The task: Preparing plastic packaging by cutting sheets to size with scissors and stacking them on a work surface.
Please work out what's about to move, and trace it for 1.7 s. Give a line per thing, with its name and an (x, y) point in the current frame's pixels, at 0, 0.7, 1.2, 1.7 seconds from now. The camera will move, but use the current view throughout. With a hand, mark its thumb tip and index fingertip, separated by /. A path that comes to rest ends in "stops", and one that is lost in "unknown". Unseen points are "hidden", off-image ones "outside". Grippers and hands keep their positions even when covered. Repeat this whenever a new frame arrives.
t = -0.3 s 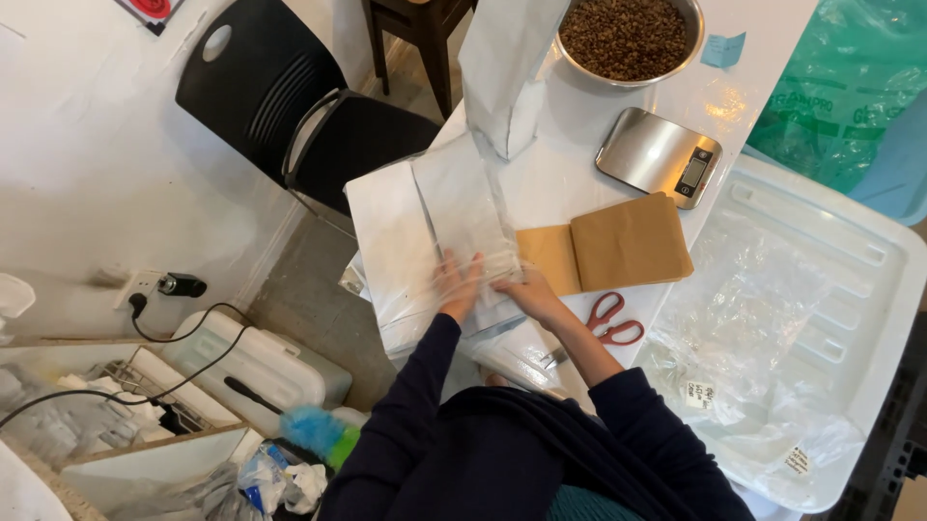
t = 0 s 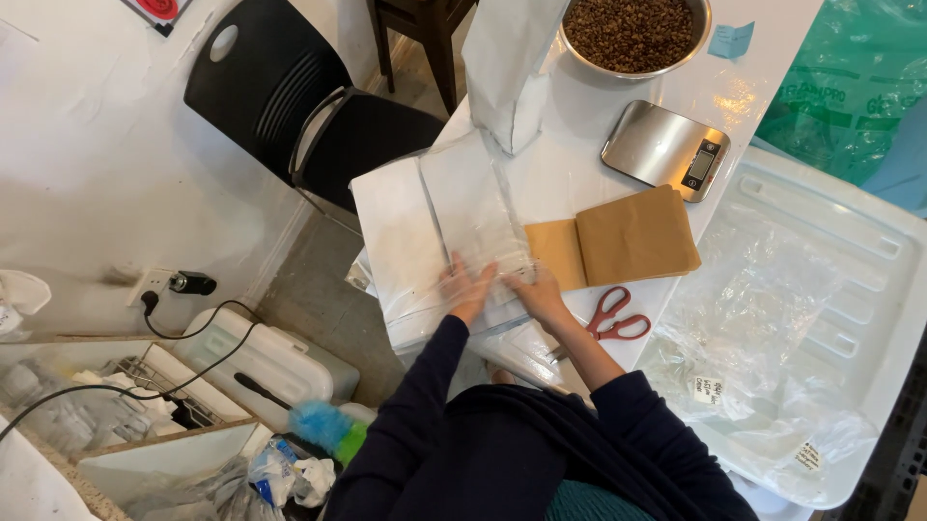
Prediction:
stack of flat white packaging bags: (477, 227) (479, 240) (503, 280) (499, 275)
left hand: (495, 263)/(453, 254) (487, 283)/(459, 278) (506, 326)/(472, 317) (502, 317)/(468, 318)
right hand: (491, 276)/(507, 264) (504, 286)/(515, 283) (525, 314)/(535, 311) (520, 304)/(527, 304)

